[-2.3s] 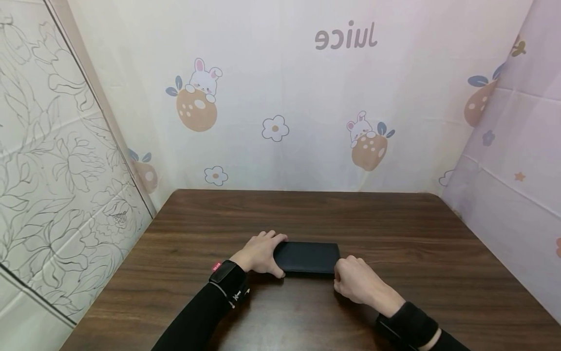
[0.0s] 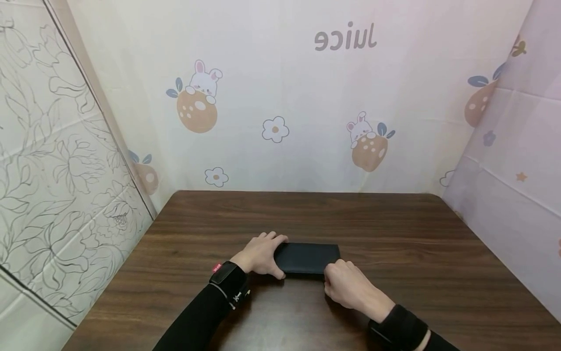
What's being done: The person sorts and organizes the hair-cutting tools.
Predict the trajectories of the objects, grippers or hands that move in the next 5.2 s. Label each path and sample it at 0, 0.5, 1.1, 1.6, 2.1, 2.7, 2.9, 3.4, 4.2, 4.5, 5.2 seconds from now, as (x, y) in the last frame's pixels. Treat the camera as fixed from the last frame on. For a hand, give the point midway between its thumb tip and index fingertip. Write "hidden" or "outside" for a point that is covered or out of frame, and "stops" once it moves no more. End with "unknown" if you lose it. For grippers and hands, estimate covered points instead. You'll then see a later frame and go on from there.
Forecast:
right hand: (341, 290) (339, 289) (337, 289) (335, 289) (331, 289) (327, 288) (326, 287) (324, 288) (318, 288) (315, 288) (308, 287)

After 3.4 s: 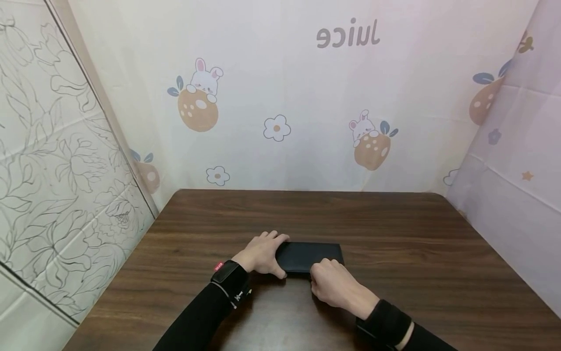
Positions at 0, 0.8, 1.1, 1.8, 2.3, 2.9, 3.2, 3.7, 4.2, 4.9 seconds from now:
left hand: (297, 258) (297, 258) (297, 258) (295, 257) (296, 264) (304, 290) (307, 289) (305, 289) (305, 294) (304, 287)
right hand: (325, 288) (319, 288) (316, 288) (309, 287) (314, 293) (313, 297) (312, 296) (309, 293) (309, 295) (319, 258)

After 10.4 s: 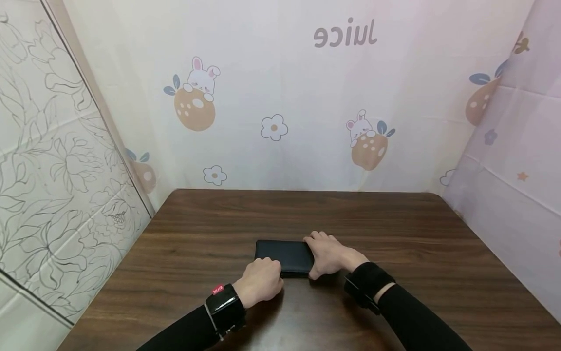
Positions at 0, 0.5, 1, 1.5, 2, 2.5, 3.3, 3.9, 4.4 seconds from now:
left hand: (285, 284) (281, 284) (281, 286) (280, 285) (274, 282) (273, 282) (273, 284) (270, 281) (267, 279)

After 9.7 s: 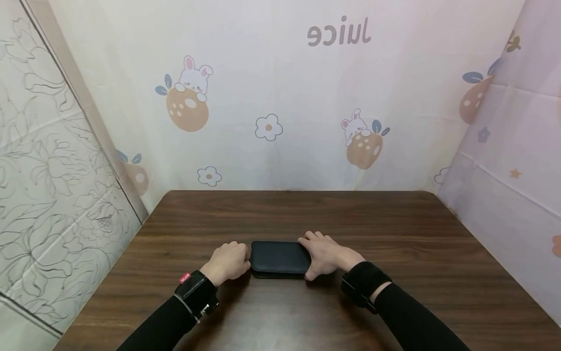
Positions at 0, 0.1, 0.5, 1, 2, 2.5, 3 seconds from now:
left hand: (250, 265) (250, 265) (251, 262) (251, 259) (252, 254) stops

